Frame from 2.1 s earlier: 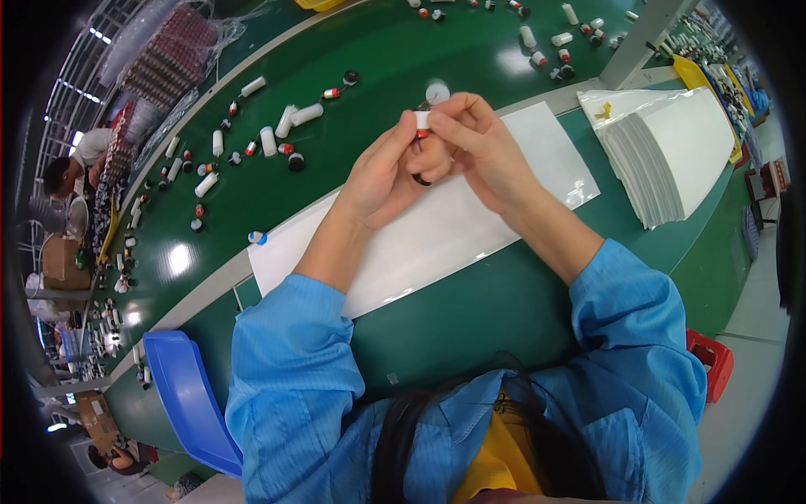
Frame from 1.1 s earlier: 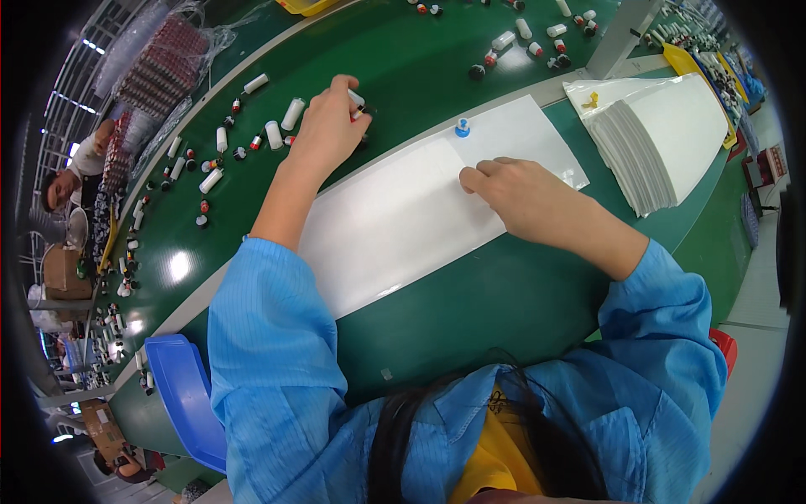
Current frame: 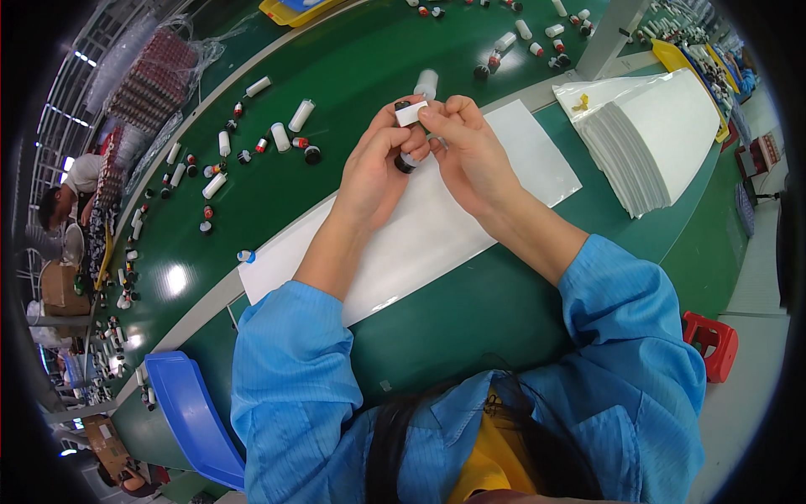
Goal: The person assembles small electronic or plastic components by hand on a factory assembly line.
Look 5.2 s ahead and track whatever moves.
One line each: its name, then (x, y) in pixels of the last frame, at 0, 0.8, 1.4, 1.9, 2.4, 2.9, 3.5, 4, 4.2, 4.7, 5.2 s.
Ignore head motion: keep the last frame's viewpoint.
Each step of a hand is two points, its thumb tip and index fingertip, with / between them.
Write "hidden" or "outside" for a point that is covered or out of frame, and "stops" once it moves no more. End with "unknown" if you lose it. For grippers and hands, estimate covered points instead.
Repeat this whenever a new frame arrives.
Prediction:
wired battery assembly with white cylinder and black cap: (405, 116) (469, 77) (478, 77) (478, 77) (478, 77) (478, 77) hidden hidden hidden hidden hidden
wired battery assembly with white cylinder and black cap: (300, 142) (292, 147) (341, 135) (357, 135) (377, 129) (371, 144) (448, 97) stops
wired battery assembly with white cylinder and black cap: (262, 144) (262, 144) (262, 144) (262, 144) (262, 144) (262, 144) (292, 119) (306, 143) (303, 148) (343, 132) (390, 122)
small white adhesive label: hidden hidden hidden (442, 127) (391, 124) (377, 134) hidden hidden hidden hidden hidden
small white adhesive label: hidden hidden hidden hidden hidden hidden hidden hidden hidden (408, 156) (404, 121)
left hand: (405, 119)/(425, 104) (311, 130)/(286, 144) (334, 130)/(335, 129) (363, 134)/(380, 119) (389, 137)/(399, 110) (358, 128)/(402, 139) (298, 127)/(289, 122) (311, 139)/(324, 137) (308, 151)/(309, 145) (339, 132)/(348, 134) (395, 128)/(411, 107)
right hand: (428, 112)/(448, 111) (466, 82)/(468, 50) (481, 224)/(470, 215) (459, 127)/(470, 121) (408, 117)/(427, 118) (389, 128)/(394, 113) (455, 157)/(444, 132) (455, 278)/(448, 265) (456, 275)/(448, 263) (419, 160)/(426, 146) (416, 121)/(427, 115)

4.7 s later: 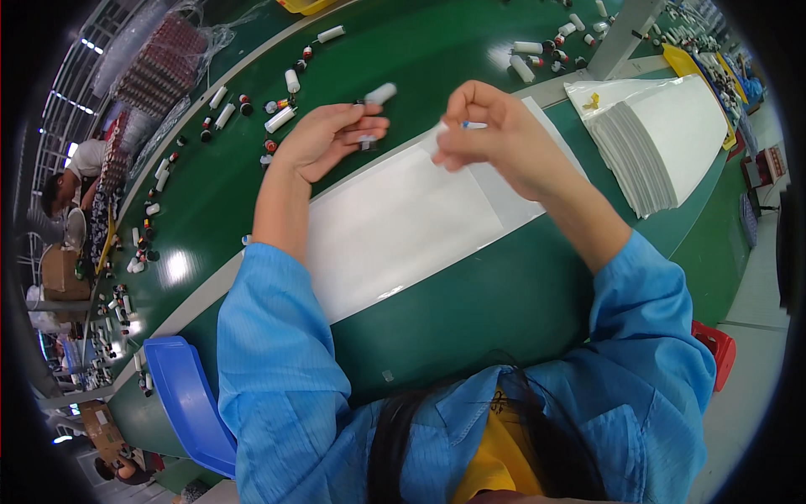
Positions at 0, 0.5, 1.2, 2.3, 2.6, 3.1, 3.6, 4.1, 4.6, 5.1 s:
wired battery assembly with white cylinder and black cap: (359, 113) (416, 103) (410, 131) (535, 33) stops
wired battery assembly with white cylinder and black cap: (270, 145) (270, 145) (270, 145) (313, 150) (297, 150) (335, 126) (395, 110) (406, 102) (408, 129) (484, 52)
wired battery assembly with white cylinder and black cap: (281, 103) (281, 103) (281, 103) (281, 103) (281, 103) (281, 103) (281, 103) (281, 103) (281, 103) (337, 57)
small white adhesive label: (435, 137) (429, 102) (398, 129) hidden hidden hidden hidden hidden hidden hidden
small white adhesive label: hidden hidden hidden hidden hidden (429, 155) (399, 108) (432, 81) (368, 144) hidden
left hand: (355, 114)/(364, 116) (419, 109)/(436, 89) (354, 128)/(375, 140) (316, 172)/(316, 156) (292, 173)/(291, 165) (324, 142)/(332, 143) (378, 114)/(404, 98) (412, 75)/(440, 71) (349, 128)/(407, 149) (339, 55)/(336, 51)
right hand: (447, 142)/(454, 128) (444, 102)/(454, 97) (398, 124)/(396, 90) (458, 178)/(427, 162) (437, 173)/(405, 164) (433, 160)/(435, 146) (417, 100)/(427, 95) (447, 78)/(455, 79) (370, 140)/(374, 100) (441, 70)/(428, 35)

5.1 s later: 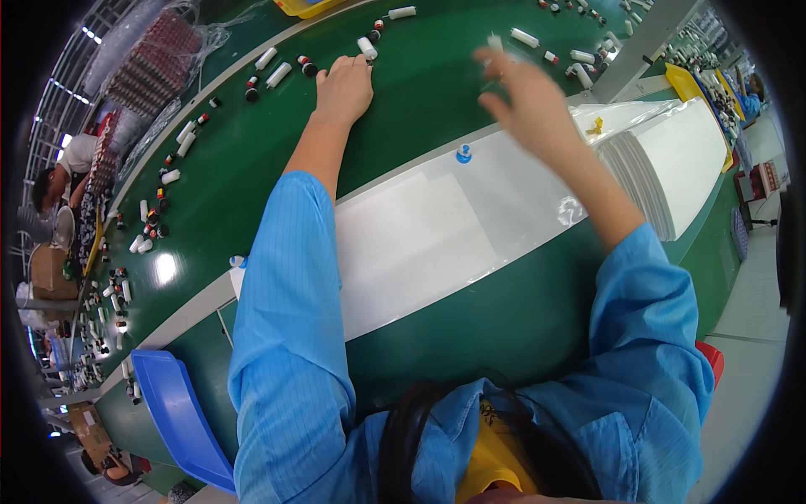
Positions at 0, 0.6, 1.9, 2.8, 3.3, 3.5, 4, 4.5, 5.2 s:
wired battery assembly with white cylinder and black cap: (501, 71) (556, 61) stops
wired battery assembly with white cylinder and black cap: (360, 68) (368, 109) (436, 123) (498, 69) (521, 78) stops
wired battery assembly with white cylinder and black cap: (304, 60) (304, 60) (304, 60) (304, 60) (273, 76) (230, 174) (215, 220) (261, 240) (341, 199)
small white adhesive label: hidden hidden hidden hidden hidden hidden hidden (361, 275) (401, 205)
left hand: (368, 68)/(364, 62) (371, 121)/(364, 117) (460, 124)/(480, 121) (316, 75)/(310, 65) (248, 75)/(249, 70) (257, 94)/(263, 87) (226, 212)/(202, 204) (263, 256)/(262, 240) (335, 206)/(350, 200)
right hand: (489, 103)/(482, 64) (463, 213)/(445, 200) (489, 134)/(492, 127) (471, 75)/(471, 39) (373, 219)/(355, 206) (384, 247)/(372, 237) (415, 274)/(393, 267) (363, 283)/(381, 240) (417, 202)/(433, 179)

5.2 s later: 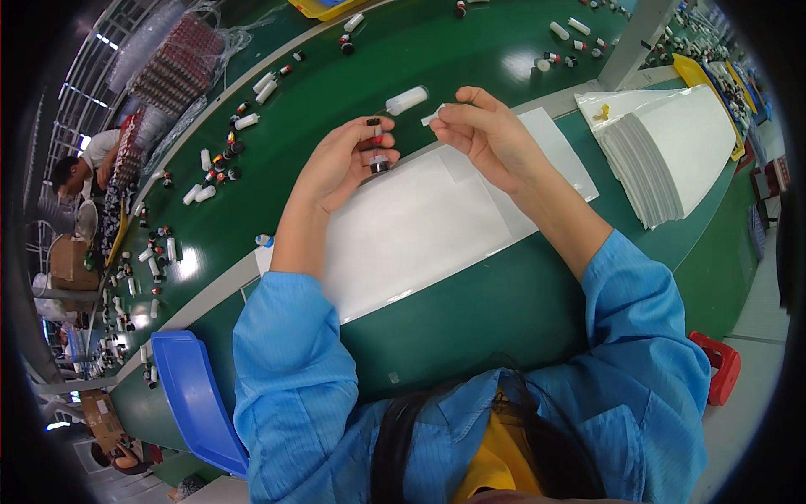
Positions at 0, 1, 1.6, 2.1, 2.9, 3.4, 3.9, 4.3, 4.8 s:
wired battery assembly with white cylinder and black cap: (375, 131) (347, 137) (403, 78) (423, 86) stops
wired battery assembly with white cylinder and black cap: (230, 136) (230, 136) (226, 129) (272, 123) (313, 147) (307, 146) (347, 147) (359, 146) (336, 152)
small white adhesive label: (432, 117) (325, 136) hidden hidden hidden hidden hidden hidden hidden
small white adhesive label: hidden hidden hidden hidden hidden (209, 228) (347, 233) (361, 210) (239, 197)
left hand: (372, 130)/(384, 129) (303, 128)/(350, 115) (198, 152)/(201, 149) (252, 139)/(249, 138) (257, 186)/(273, 178) (214, 211)/(230, 185) (260, 213)/(279, 183) (285, 205)/(303, 176) (230, 206)/(249, 179)
right hand: (446, 110)/(458, 98) (339, 128)/(354, 118) (371, 96)/(366, 56) (367, 212)/(350, 203) (350, 267)/(336, 262) (214, 225)/(219, 201) (353, 240)/(352, 214) (366, 220)/(376, 191) (241, 200)/(263, 183)

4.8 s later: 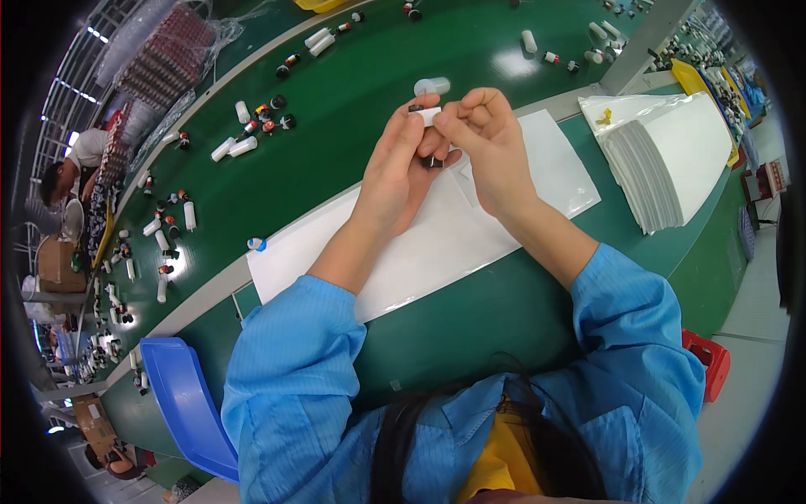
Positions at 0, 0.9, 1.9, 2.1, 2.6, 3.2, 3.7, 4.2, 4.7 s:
wired battery assembly with white cylinder and black cap: (421, 118) (367, 121) (558, 46) stops
wired battery assembly with white cylinder and black cap: (268, 126) (268, 126) (428, 143) (478, 126) (538, 106) (437, 116) (504, 33) (706, 54) (706, 54)
wired battery assembly with white cylinder and black cap: (251, 126) (251, 126) (251, 126) (251, 126) (251, 126) (251, 126) (306, 44) (348, 76) (466, 74)
small white adhesive label: hidden hidden (537, 197) (545, 133) (580, 104) (425, 93) hidden hidden hidden
left hand: (421, 122)/(438, 102) (272, 134)/(268, 141) (442, 146)/(453, 144) (496, 122)/(504, 123) (574, 98)/(579, 100) (411, 80)/(463, 98) (338, 11)/(319, 28) (397, 65)/(372, 77) (529, 75)/(522, 68)
right hand: (440, 117)/(462, 108) (398, 124)/(397, 77) (553, 202)/(547, 191) (556, 139)/(555, 126) (587, 103)/(585, 90) (434, 89)/(453, 39) (493, 1)/outside (530, 162)/(513, 150) (636, 136)/(637, 129)

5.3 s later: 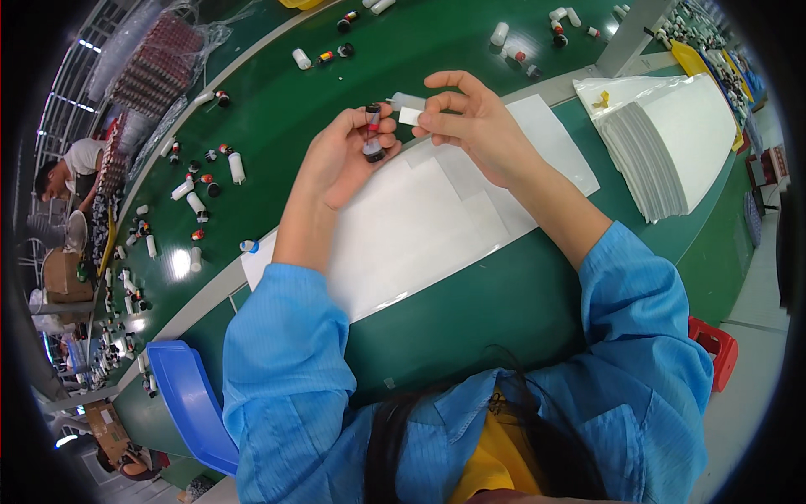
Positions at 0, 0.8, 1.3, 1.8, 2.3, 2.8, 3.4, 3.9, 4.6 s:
wired battery assembly with white cylinder and black cap: (373, 118) (547, 47) (561, 32) (564, 31) (568, 26) (592, 18) (617, 60) (617, 8) (616, 9)
wired battery assembly with white cylinder and black cap: (225, 149) (225, 149) (225, 149) (225, 149) (225, 149) (225, 149) (225, 149) (324, 56) (354, 94)
small white adhesive label: (411, 116) (598, 37) (611, 26) (603, 27) (597, 24) (610, 18) (616, 49) hidden hidden
left hand: (363, 116)/(384, 115) (599, 30)/(593, 34) (606, 16)/(602, 19) (593, 22)/(590, 20) (581, 14)/(588, 11) (610, 18)/(602, 12) (596, 26)/(638, 64) (349, 21)/(361, 5) (380, 65)/(378, 55)
right hand: (423, 126)/(427, 94) (614, 38)/(609, 14) (629, 32)/(631, 5) (624, 35)/(621, 9) (627, 27)/outside (632, 22)/outside (634, 46)/outside (602, 22)/outside (607, 161)/(595, 149)

